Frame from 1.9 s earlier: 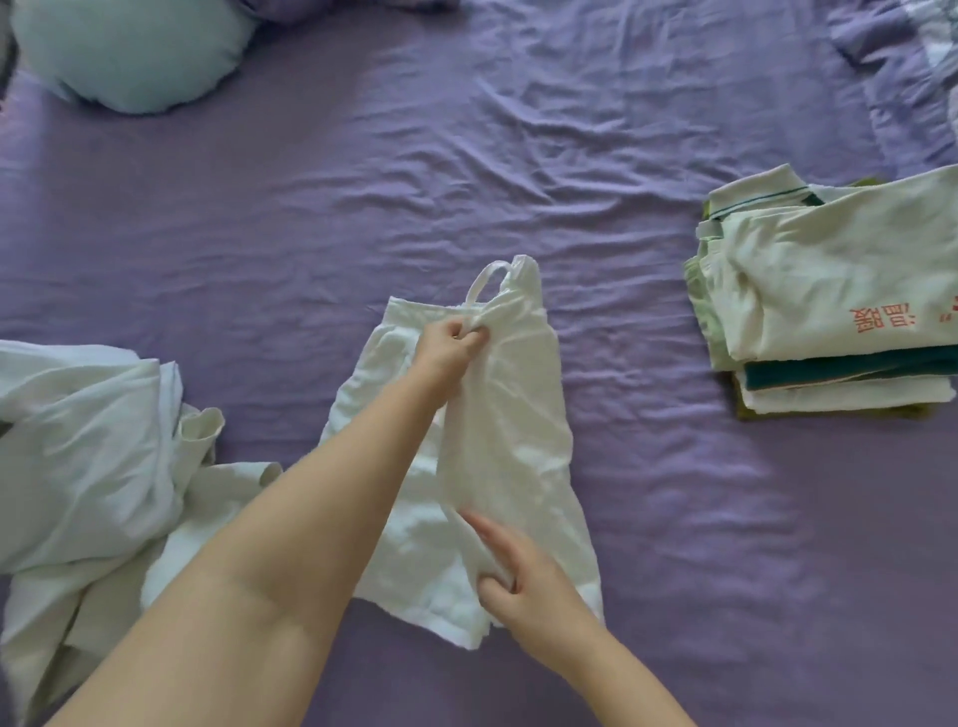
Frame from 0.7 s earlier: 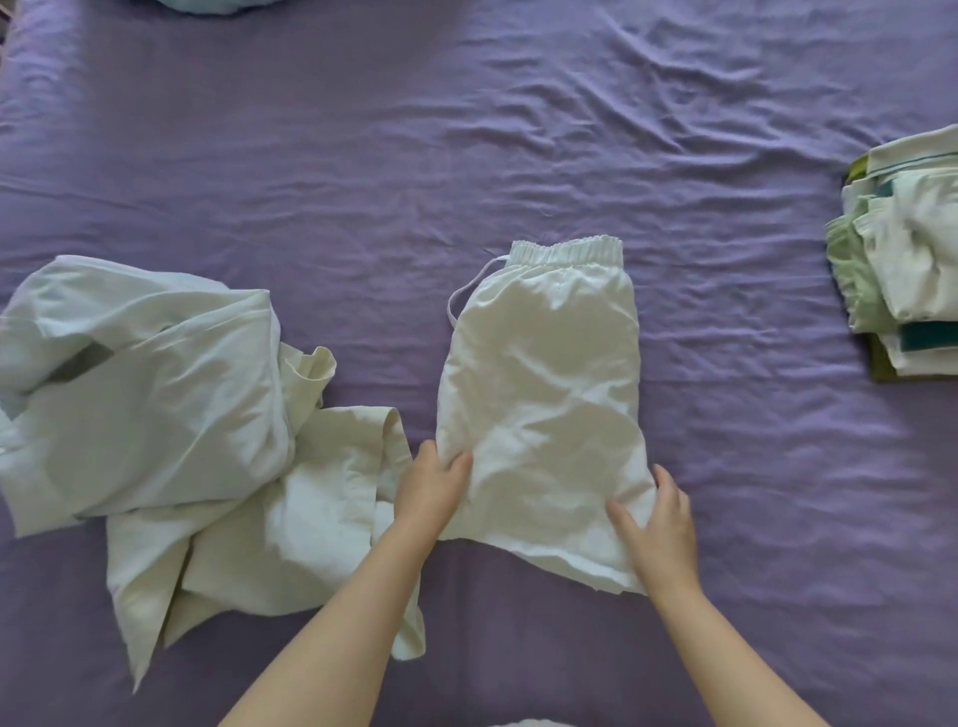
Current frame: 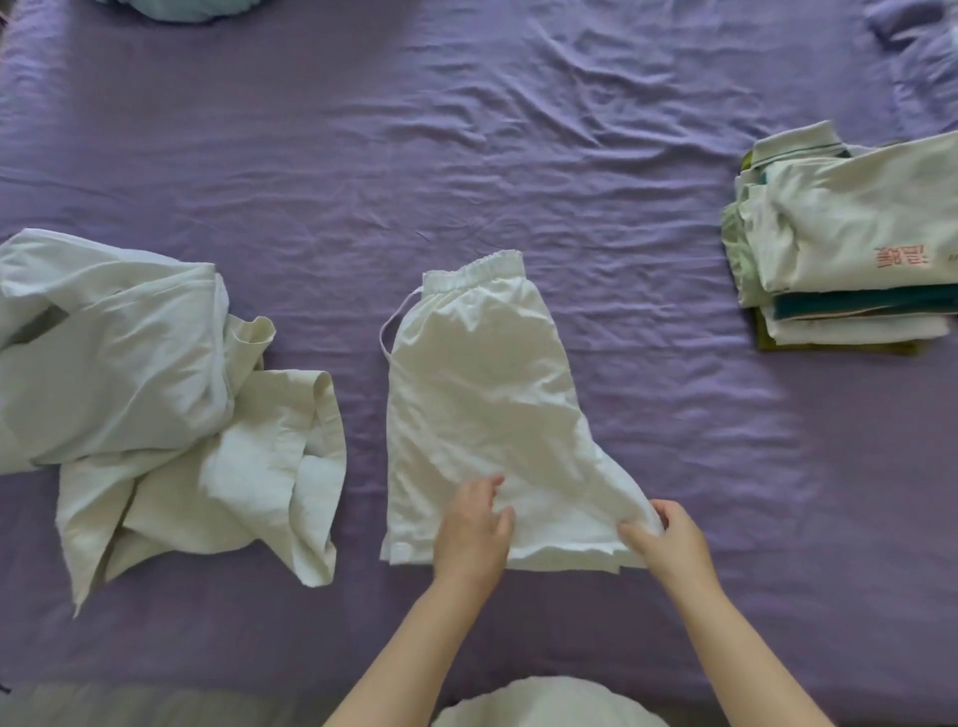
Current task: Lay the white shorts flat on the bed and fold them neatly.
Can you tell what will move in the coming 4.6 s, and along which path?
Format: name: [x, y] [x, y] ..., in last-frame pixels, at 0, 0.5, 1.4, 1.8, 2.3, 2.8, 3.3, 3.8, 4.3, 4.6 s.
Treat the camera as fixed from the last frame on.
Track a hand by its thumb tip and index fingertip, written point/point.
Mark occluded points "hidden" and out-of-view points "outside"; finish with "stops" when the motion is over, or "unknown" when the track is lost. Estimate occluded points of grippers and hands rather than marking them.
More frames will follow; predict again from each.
white drawstring shorts: [486, 424] [493, 422] [494, 424] [499, 426] [499, 419] [497, 421] [498, 422] [496, 439] [500, 448] [500, 448]
left hand: [503, 500]/[494, 468] [588, 469]/[590, 467] [613, 461]/[596, 484] [630, 553]/[654, 513] [527, 508]/[530, 491] [416, 507]/[408, 519] [408, 517]/[407, 520] [421, 560]/[436, 498] [468, 483]/[487, 441] [482, 369]/[470, 320]
right hand: [627, 528]/[634, 511] [650, 510]/[638, 491] [654, 475]/[648, 470] [680, 475]/[666, 466] [652, 483]/[656, 503] [642, 509]/[647, 514] [638, 524]/[658, 517] [633, 557]/[634, 517] [518, 446]/[500, 404] [480, 362]/[489, 317]

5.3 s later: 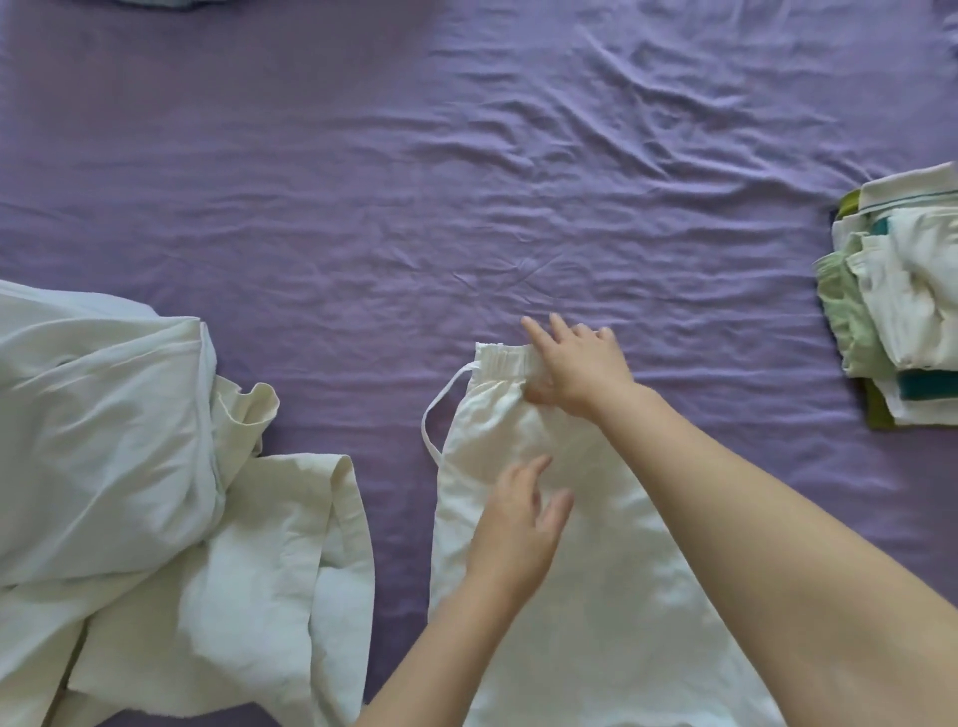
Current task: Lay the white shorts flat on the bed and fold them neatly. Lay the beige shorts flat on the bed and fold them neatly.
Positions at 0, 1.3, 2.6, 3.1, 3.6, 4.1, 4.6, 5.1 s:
white drawstring shorts: [576, 540] [609, 698] [836, 653] outside outside outside hidden hidden
left hand: [563, 485]/[551, 449] [524, 715]/[506, 673] [700, 635]/[661, 594] outside [928, 655]/[857, 608] outside outside outside
right hand: [522, 381]/[526, 312] [643, 709]/[678, 621] [847, 618]/[884, 553] outside outside outside/[718, 678] outside outside

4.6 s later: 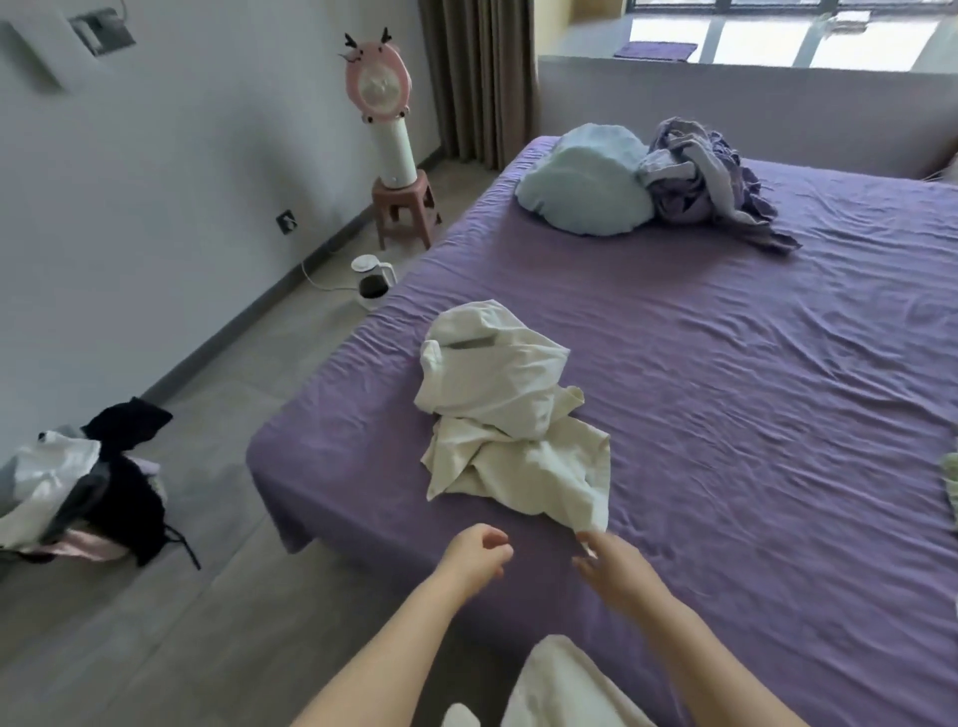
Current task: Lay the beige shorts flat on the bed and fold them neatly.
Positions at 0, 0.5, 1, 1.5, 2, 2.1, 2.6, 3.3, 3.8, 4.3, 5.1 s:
beige buttoned shorts: [524, 465] [524, 465] [524, 465] [523, 474] [519, 433] [502, 408] [611, 370] [735, 320] [675, 281] [618, 301] [712, 347]
left hand: [506, 546]/[506, 536] [458, 521]/[459, 514] [434, 474]/[432, 467] [451, 448]/[439, 443] [483, 345]/[478, 343] [501, 323]/[498, 322] [638, 298]/[641, 280] [692, 187]/[673, 215] [839, 20]/[790, 73] [579, 169]/[567, 174] [661, 193]/[673, 198]
right hand: [572, 553]/[574, 530] [521, 514]/[522, 498] [532, 469]/[532, 455] [533, 474]/[556, 452] [543, 406]/[550, 399] [547, 360]/[553, 348] [644, 263]/[639, 252] [884, 162]/[876, 155] [758, 117]/[777, 95] [787, 105]/[769, 111] outside

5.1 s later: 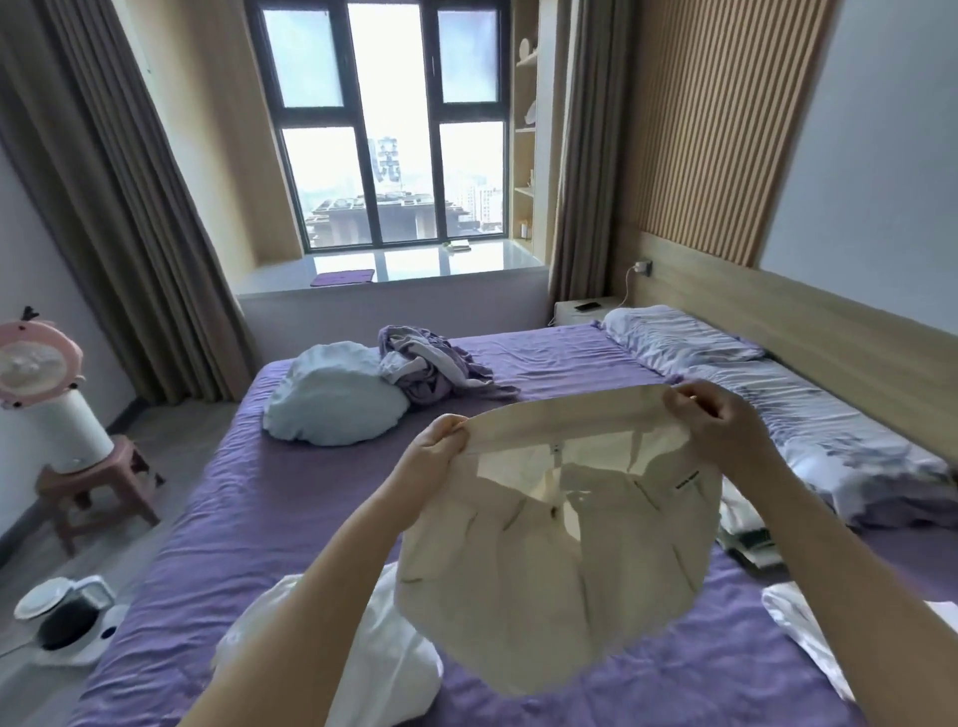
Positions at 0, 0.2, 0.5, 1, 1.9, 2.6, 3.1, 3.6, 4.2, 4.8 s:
beige buttoned shorts: [557, 532] [588, 593] [627, 686] [630, 705] outside [619, 726] outside stops
left hand: [464, 432]/[477, 435] [507, 488]/[520, 490] [540, 577]/[546, 582] [532, 615]/[525, 601] [579, 653]/[588, 655] [600, 654]/[604, 655] [604, 698]/[601, 685] [599, 686]/[597, 685] [593, 657]/[593, 662] [596, 676]/[597, 676]
right hand: [665, 394]/[660, 406] [707, 444]/[696, 450] [692, 546]/[688, 548] [655, 600]/[649, 589] [637, 705]/[620, 679] [624, 627]/[621, 619] outside/[622, 683] [602, 718]/[622, 654] [597, 715]/[620, 646] [610, 706]/[607, 678]

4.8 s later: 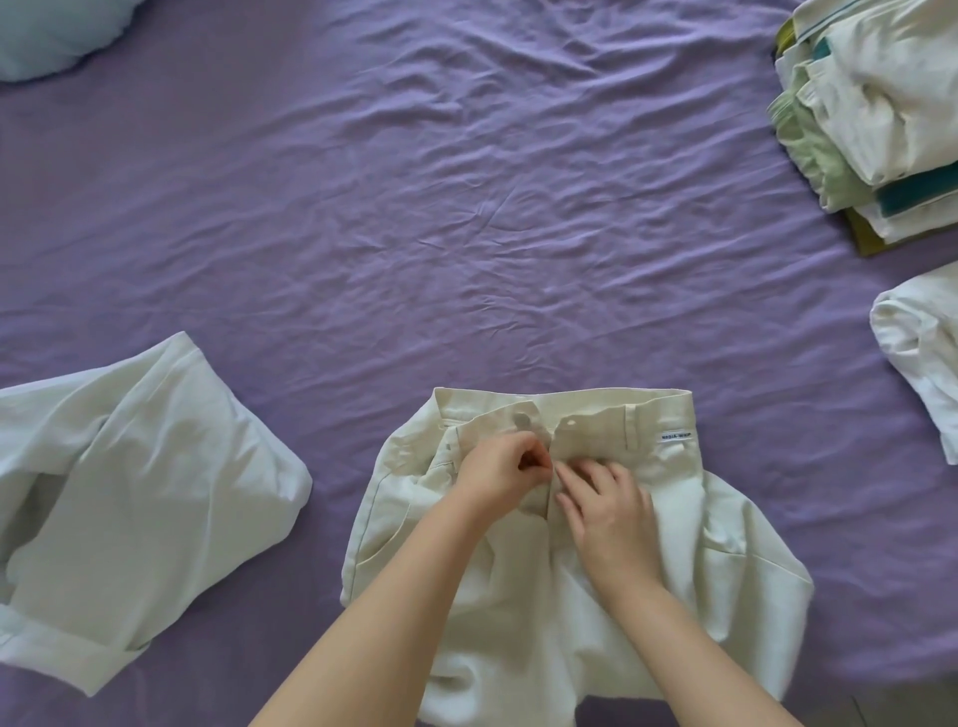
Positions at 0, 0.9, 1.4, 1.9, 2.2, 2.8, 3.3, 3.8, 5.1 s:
left hand: [544, 468]/[546, 464] [537, 443]/[541, 438] [529, 454]/[542, 441] [544, 470]/[552, 461] [543, 472]/[552, 462] [538, 495]/[549, 482] [528, 442]/[531, 438] [534, 439]/[525, 445] unknown
right hand: [561, 504]/[560, 471] [535, 482]/[593, 442] [550, 538]/[548, 506] [551, 574]/[582, 550] [565, 576]/[582, 570] [561, 558]/[601, 585] [558, 559]/[601, 582] [568, 437]/[560, 391] unknown

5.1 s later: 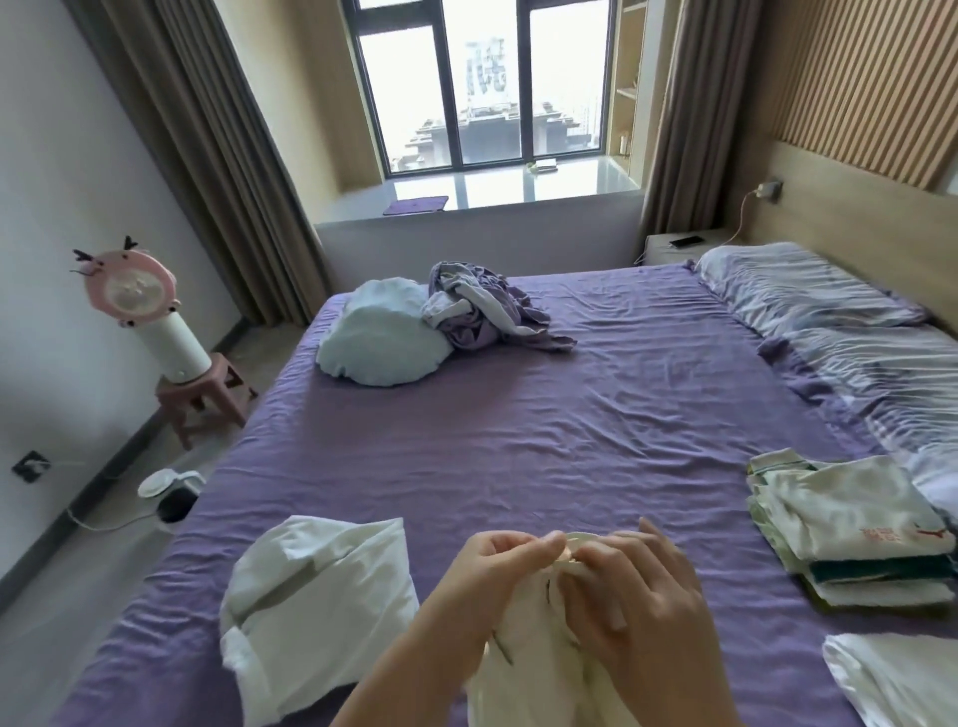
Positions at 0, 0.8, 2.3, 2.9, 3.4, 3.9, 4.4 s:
beige buttoned shorts: [542, 645] [397, 701] outside [403, 712] [429, 639] [500, 586] [525, 555]
left hand: [578, 540]/[571, 576] [454, 621]/[448, 604] outside [406, 717]/[417, 677] [354, 566]/[351, 549] [368, 490]/[370, 498] [410, 412]/[426, 412]
right hand: [570, 561]/[574, 556] [429, 589]/[437, 572] [468, 616]/[462, 595] [494, 697]/[496, 693] [534, 518]/[531, 494] [668, 463]/[667, 468] [700, 502]/[705, 436]

